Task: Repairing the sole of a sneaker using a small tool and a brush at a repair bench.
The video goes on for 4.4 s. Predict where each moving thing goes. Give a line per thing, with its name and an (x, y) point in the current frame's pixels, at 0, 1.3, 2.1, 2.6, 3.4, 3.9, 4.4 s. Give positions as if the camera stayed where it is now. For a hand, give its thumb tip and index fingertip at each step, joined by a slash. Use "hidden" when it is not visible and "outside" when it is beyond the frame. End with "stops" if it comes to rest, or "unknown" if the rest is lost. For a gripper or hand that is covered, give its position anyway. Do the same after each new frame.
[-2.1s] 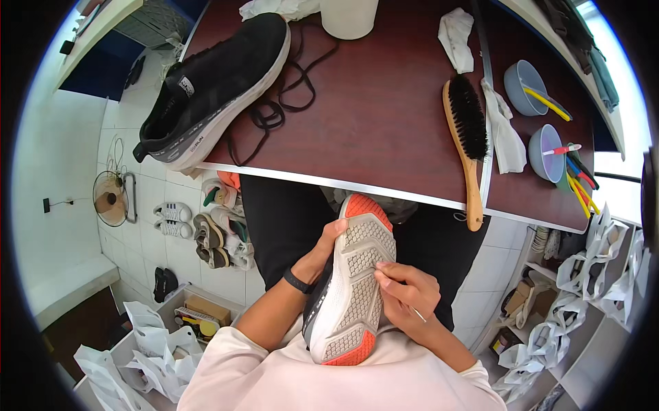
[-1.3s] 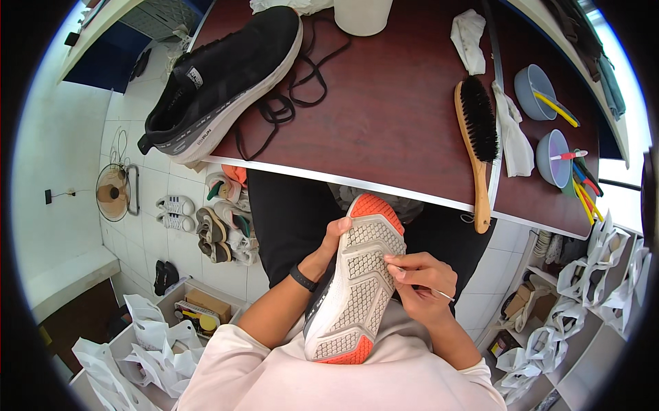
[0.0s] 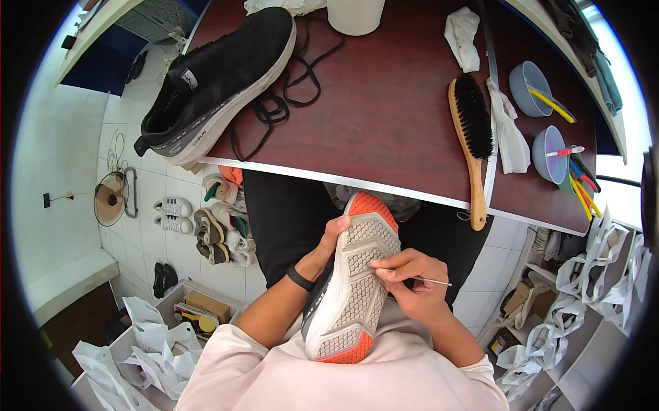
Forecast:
thin metal pick: (410, 276) (415, 279) (416, 284) (411, 286) (404, 295) (408, 285) (411, 280)

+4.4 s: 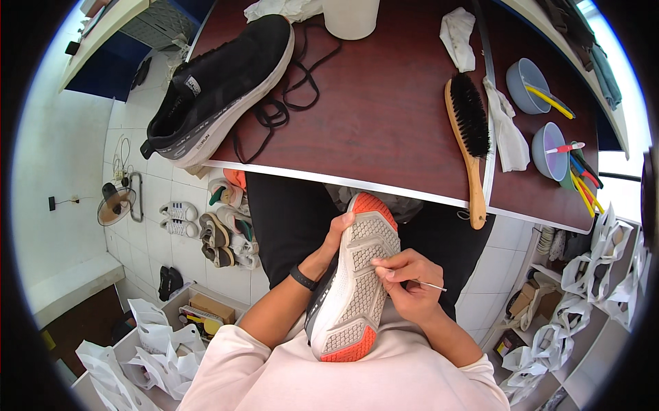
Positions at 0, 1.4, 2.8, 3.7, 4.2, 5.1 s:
thin metal pick: (411, 279) (412, 273) (405, 289) (412, 288) (396, 297) (403, 298)
right hand: (380, 271)/(391, 276) (381, 271)/(391, 275) (376, 269)/(390, 275) (385, 276)/(399, 275) (375, 286)/(384, 284) (382, 285)/(389, 286)

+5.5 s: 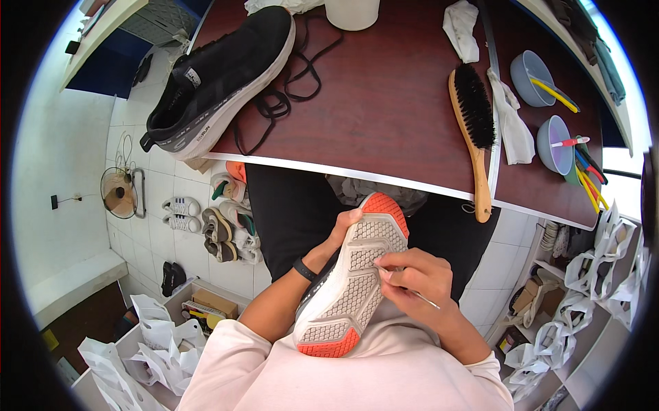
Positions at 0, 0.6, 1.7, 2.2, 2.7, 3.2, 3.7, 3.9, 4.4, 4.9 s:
right hand: (383, 279)/(395, 282) (383, 280)/(395, 283) (379, 277)/(391, 280) (378, 277)/(393, 280) (377, 269)/(392, 274) stops

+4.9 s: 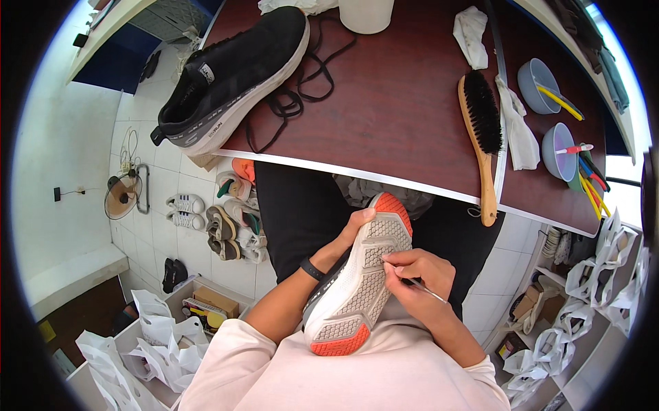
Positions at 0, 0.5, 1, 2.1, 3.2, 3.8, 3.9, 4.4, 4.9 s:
thin metal pick: (414, 282) (406, 288) (411, 280) (399, 296) (412, 281) (409, 282) (410, 283) (399, 293) (406, 286)

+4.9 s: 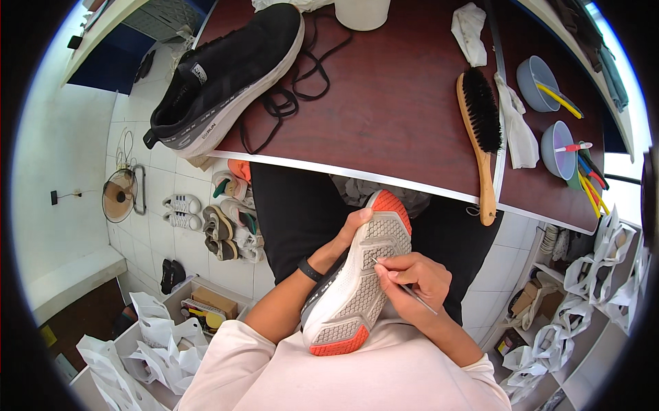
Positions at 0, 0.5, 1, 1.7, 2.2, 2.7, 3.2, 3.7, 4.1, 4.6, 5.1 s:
left hand: (364, 206)/(402, 222) (368, 209)/(403, 222) (367, 210)/(403, 224) (370, 210)/(405, 226) (369, 209)/(404, 225) (369, 209)/(403, 226) (370, 209)/(402, 226) (367, 208)/(399, 223) (369, 208)/(399, 223) (365, 205)/(394, 220) (362, 197)/(390, 213)
right hand: (380, 270)/(395, 279) (376, 274)/(394, 282) (383, 269)/(400, 275) (375, 274)/(392, 280) (376, 269)/(393, 276) (378, 266)/(396, 273) (380, 267)/(397, 275) (380, 261)/(395, 268) (378, 262)/(395, 272) (381, 258)/(397, 267) (424, 201)/(436, 210)

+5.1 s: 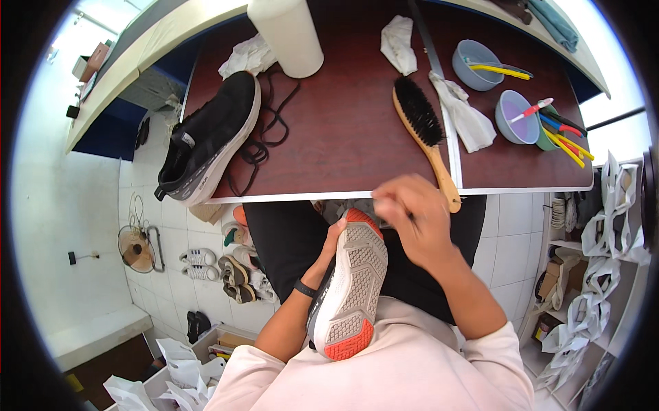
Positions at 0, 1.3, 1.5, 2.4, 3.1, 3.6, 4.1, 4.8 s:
sneaker with grey and orange sole: (350, 285) (341, 285) (340, 287) (333, 287) (312, 284) (269, 287) (273, 291) (293, 314)
wooden shoe brush: (425, 134) (430, 231) (370, 292) (356, 293) (356, 280) (356, 296) (396, 230) (385, 255)
left hand: (342, 217)/(375, 227) (316, 224)/(350, 227) (314, 223)/(349, 228) (308, 228)/(339, 228) (261, 249)/(313, 217) (251, 327)/(220, 225) (289, 327)/(217, 234) (287, 356)/(238, 278)
right hand: (374, 203)/(395, 210) (439, 262)/(445, 220) (397, 304)/(388, 277) (373, 313)/(384, 286) (384, 280)/(400, 261) (370, 314)/(386, 287) (398, 256)/(414, 236) (388, 280)/(399, 260)

